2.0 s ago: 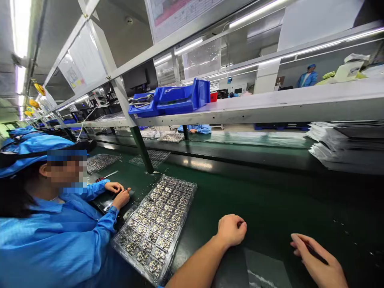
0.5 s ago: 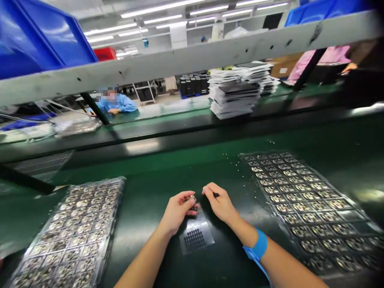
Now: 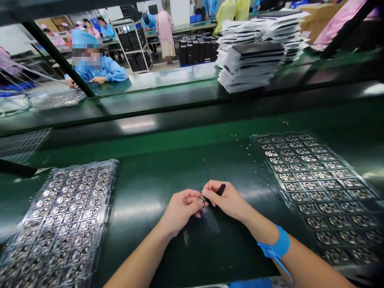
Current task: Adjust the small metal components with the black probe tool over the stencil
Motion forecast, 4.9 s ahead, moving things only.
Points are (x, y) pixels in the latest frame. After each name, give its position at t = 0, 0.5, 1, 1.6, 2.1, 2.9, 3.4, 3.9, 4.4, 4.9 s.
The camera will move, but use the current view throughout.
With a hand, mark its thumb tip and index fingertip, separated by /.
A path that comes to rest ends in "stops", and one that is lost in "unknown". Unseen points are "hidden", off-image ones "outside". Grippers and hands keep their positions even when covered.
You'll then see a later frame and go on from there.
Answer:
black tweezer-like probe tool: (220, 190) (216, 196) (215, 195) (215, 199) (210, 215) (211, 216) (224, 201) stops
small metal component with thin wire: (202, 202) (201, 207) (201, 210) (188, 202) (182, 203) (182, 203) (187, 208) (191, 210) stops
left hand: (206, 202)/(204, 199) (207, 208)/(207, 205) (208, 206)/(206, 207) (194, 193)/(193, 197) (193, 192)/(193, 196) (192, 192)/(193, 196) (197, 195)/(199, 204) (199, 199)/(200, 207) stops
right hand: (201, 190)/(205, 199) (201, 194)/(208, 204) (201, 194)/(208, 204) (206, 195)/(204, 207) (197, 220)/(196, 218) (197, 219)/(196, 221) (210, 203)/(211, 204) stops

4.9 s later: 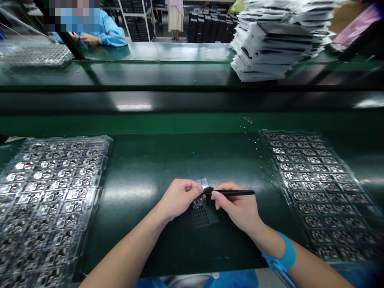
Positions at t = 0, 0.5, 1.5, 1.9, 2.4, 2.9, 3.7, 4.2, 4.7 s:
black tweezer-like probe tool: (231, 193) (224, 193) (227, 195) (225, 194) (235, 181) (225, 179) (221, 185) (220, 185) (218, 185)
small metal component with thin wire: (199, 202) (201, 203) (223, 197) (228, 199) (236, 194) (187, 123) (166, 127) stops
left hand: (203, 188)/(205, 198) (206, 189)/(206, 200) (213, 195)/(214, 190) (217, 197)/(220, 189) (212, 191)/(212, 179) (177, 127)/(171, 125) (88, 185)/(93, 180) (85, 160)/(77, 166) (86, 155)/(82, 156)
right hand: (214, 193)/(214, 194) (214, 192)/(212, 196) (218, 194)/(217, 205) (214, 191)/(214, 203) (226, 179)/(217, 185) (218, 179)/(213, 188) (213, 184)/(211, 191) stops

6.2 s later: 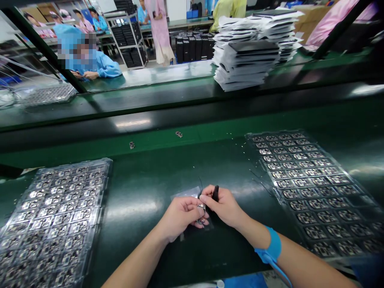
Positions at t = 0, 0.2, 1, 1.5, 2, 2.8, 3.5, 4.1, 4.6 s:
black tweezer-like probe tool: (215, 194) (215, 193) (216, 193) (216, 193) (218, 193) (208, 207) (206, 208) (216, 203) (218, 200)
small metal component with thin wire: (201, 211) (201, 213) (200, 215) (202, 218) (187, 204) (184, 202) (183, 203) (186, 209) (191, 212)
left hand: (208, 211)/(207, 210) (209, 212)/(206, 212) (207, 206)/(203, 210) (206, 208)/(205, 212) (190, 191)/(189, 196) (186, 192)/(186, 197) (184, 196)/(186, 199) (189, 197)/(190, 202) (194, 199)/(195, 206)
right hand: (201, 197)/(203, 202) (201, 197)/(204, 203) (202, 196)/(204, 202) (202, 196)/(204, 202) (211, 190)/(207, 200) (198, 211)/(197, 213) (197, 212)/(196, 214) (202, 208)/(203, 209) (203, 203)/(205, 204)

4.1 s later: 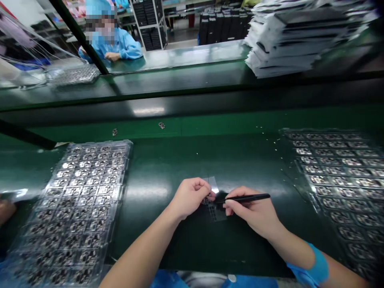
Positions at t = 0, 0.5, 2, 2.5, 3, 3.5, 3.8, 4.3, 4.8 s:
black tweezer-like probe tool: (243, 198) (246, 195) (246, 195) (235, 197) (238, 192) (244, 204) (242, 203) (243, 200) (244, 182)
small metal component with thin wire: (207, 199) (216, 201) (218, 201) (225, 206) (240, 205) (240, 198) (242, 199) (244, 201) (220, 174)
left hand: (211, 187)/(211, 193) (217, 190)/(217, 198) (217, 192)/(217, 200) (225, 193)/(223, 203) (230, 206)/(230, 203) (229, 200)/(230, 193) (230, 200)/(233, 193) (232, 201)/(237, 195) (206, 165)/(201, 161)
right hand: (227, 201)/(227, 203) (228, 196)/(229, 197) (231, 193)/(229, 195) (221, 198)/(225, 205) (224, 197)/(228, 201) (233, 202)/(235, 212) (233, 200)/(234, 210) (232, 196)/(234, 209) (235, 181)/(227, 188)

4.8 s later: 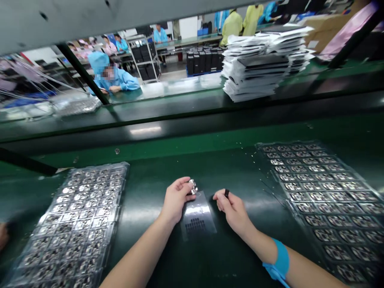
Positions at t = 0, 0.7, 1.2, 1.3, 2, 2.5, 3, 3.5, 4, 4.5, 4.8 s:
black tweezer-like probe tool: (226, 194) (223, 197) (222, 199) (222, 199) (224, 198) (226, 201) (225, 203) (225, 202) (224, 204) (219, 202) (217, 211)
small metal component with thin wire: (193, 186) (159, 156) stops
small metal component with thin wire: hidden hidden (103, 196) (104, 196) (194, 206) (210, 211) (209, 220) (211, 218) (210, 222) (194, 207) (196, 210)
left hand: (193, 181)/(190, 177) (172, 205)/(173, 198) (107, 195)/(104, 199) (110, 193)/(107, 199) (199, 202)/(196, 198) (215, 213)/(215, 213) (216, 210)/(215, 218) (216, 212)/(217, 215) (216, 210)/(213, 220) (197, 198)/(198, 203) (198, 201)/(200, 207)
right hand: (218, 193)/(214, 201) (214, 196)/(216, 205) (212, 197)/(216, 206) (212, 197)/(216, 206) (213, 198)/(213, 205) (212, 202)/(214, 210) (211, 202)/(212, 210) (211, 201)/(212, 209) (210, 203)/(211, 211) (214, 202)/(210, 210) (208, 216)/(207, 217)

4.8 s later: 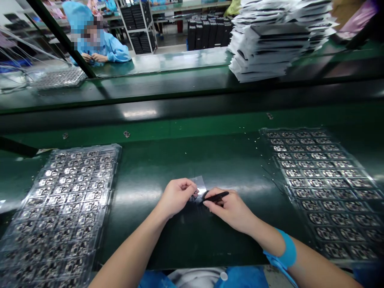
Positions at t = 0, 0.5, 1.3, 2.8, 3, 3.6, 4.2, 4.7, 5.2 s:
black tweezer-like probe tool: (216, 197) (217, 198) (228, 192) (229, 190) (229, 190) (229, 190) (234, 199) (222, 193) (223, 187)
small metal component with thin wire: (194, 196) (194, 196) (199, 202) (201, 204) (201, 205) (201, 204) (200, 201) (205, 199) (207, 203)
left hand: (197, 186)/(198, 192) (196, 188)/(198, 194) (201, 191)/(204, 199) (202, 192)/(206, 200) (202, 191)/(206, 199) (203, 192)/(205, 200) (204, 190)/(206, 200) (208, 193)/(214, 191) (210, 195)/(218, 195)
right hand: (206, 202)/(205, 203) (207, 201)/(205, 203) (213, 194)/(214, 197) (215, 190)/(215, 194) (215, 190)/(214, 194) (214, 192)/(214, 195) (222, 196)/(217, 192) (210, 194)/(209, 200) (210, 190)/(215, 198)

